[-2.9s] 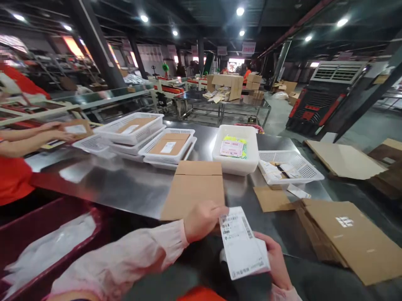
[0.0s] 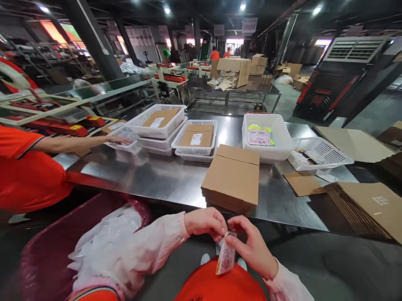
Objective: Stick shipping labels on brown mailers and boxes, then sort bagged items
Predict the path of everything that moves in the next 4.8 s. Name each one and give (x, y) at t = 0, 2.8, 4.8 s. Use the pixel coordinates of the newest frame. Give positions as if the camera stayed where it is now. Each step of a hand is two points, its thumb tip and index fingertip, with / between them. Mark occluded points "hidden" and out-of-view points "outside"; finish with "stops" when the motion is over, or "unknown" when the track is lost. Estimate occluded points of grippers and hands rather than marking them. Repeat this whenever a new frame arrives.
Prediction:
strip of shipping labels: (225, 255) (241, 204) (227, 197)
flat brown cardboard box: hidden (246, 171) (258, 168)
right hand: (227, 234)/(226, 233) (253, 215)/(243, 207) (272, 191)/(278, 186)

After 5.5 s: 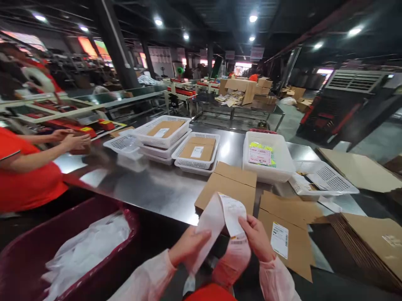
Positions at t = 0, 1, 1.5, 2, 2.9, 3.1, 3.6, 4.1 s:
strip of shipping labels: (232, 238) (177, 222) (183, 212) (180, 208) (173, 232) (174, 238) (177, 240) (188, 244)
white label backing paper: (206, 230) (109, 244) hidden hidden hidden hidden hidden hidden
white printed paper slip: hidden hidden hidden hidden (159, 225) (160, 225) (166, 226) (176, 215)
left hand: (211, 230)/(213, 240) (141, 208)/(142, 217) unknown
right hand: (238, 216)/(234, 223) (174, 213)/(186, 225) (185, 203)/(190, 214) (184, 201)/(186, 210) (178, 228)/(172, 229) (175, 250)/(173, 236) (179, 248)/(178, 238) (193, 228)/(196, 238)

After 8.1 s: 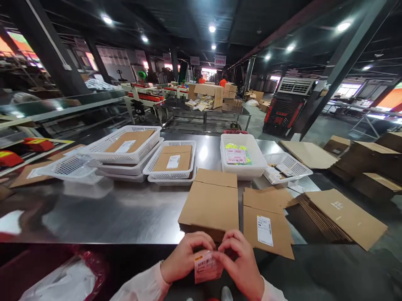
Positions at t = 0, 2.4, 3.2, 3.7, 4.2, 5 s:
strip of shipping labels: (208, 266) (223, 257) (202, 236) (193, 226) (211, 219) (212, 257)
flat brown cardboard box: hidden (213, 200) (213, 200) (213, 200) (251, 210) (269, 216)
left hand: (214, 253)/(214, 256) (225, 237)/(220, 231) unknown
right hand: (216, 250)/(219, 253) (225, 232)/(228, 227) (213, 188)/(217, 183) (231, 215)/(230, 205) (280, 221)/(279, 216) (216, 224)/(214, 224)

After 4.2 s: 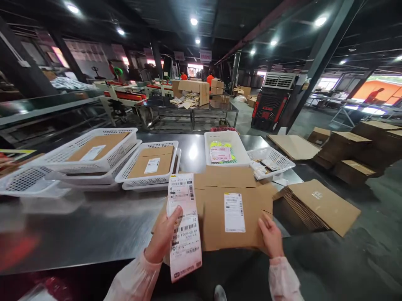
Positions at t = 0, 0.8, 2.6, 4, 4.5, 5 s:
strip of shipping labels: (184, 226) (183, 268) hidden (157, 267) hidden hidden
flat brown cardboard box: (232, 209) (244, 216) hidden hidden hidden hidden
flat brown cardboard box: hidden (185, 200) (249, 211) (248, 210) (248, 210) hidden
flat brown cardboard box: hidden hidden (190, 201) (190, 201) (197, 207) (250, 212)
left hand: (183, 206)/(185, 207) (189, 229)/(189, 233) unknown
right hand: (260, 218)/(261, 211) (189, 231)/(190, 230) (248, 229)/(256, 213) (177, 219)/(181, 201) (207, 219)/(220, 215) (237, 238)/(248, 213)

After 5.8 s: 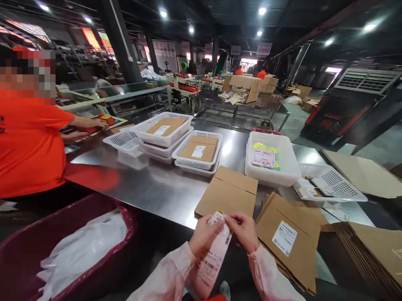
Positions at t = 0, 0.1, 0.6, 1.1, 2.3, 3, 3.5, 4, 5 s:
strip of shipping labels: (212, 255) (207, 248) (194, 248) (216, 211) (204, 261) (204, 254) (214, 252) (226, 249) (212, 262)
flat brown cardboard box: (229, 195) (229, 195) (229, 195) (236, 205) (291, 237) (291, 237) (291, 237) hidden hidden
flat brown cardboard box: hidden hidden hidden hidden (229, 201) (229, 201) (229, 201) (293, 223) (291, 233)
left hand: (225, 223)/(221, 223) (222, 232)/(223, 225) (198, 222)/(201, 226) (220, 194)/(220, 196) (223, 222)/(220, 225) (205, 255)/(210, 256) unknown
right hand: (226, 214)/(225, 216) (229, 199)/(229, 201) (209, 232)/(208, 212) (249, 224)/(255, 217) (223, 225)/(225, 220) (228, 192)/(235, 184) (241, 224)/(248, 216) (313, 248)/(322, 243) (227, 224)/(226, 226)

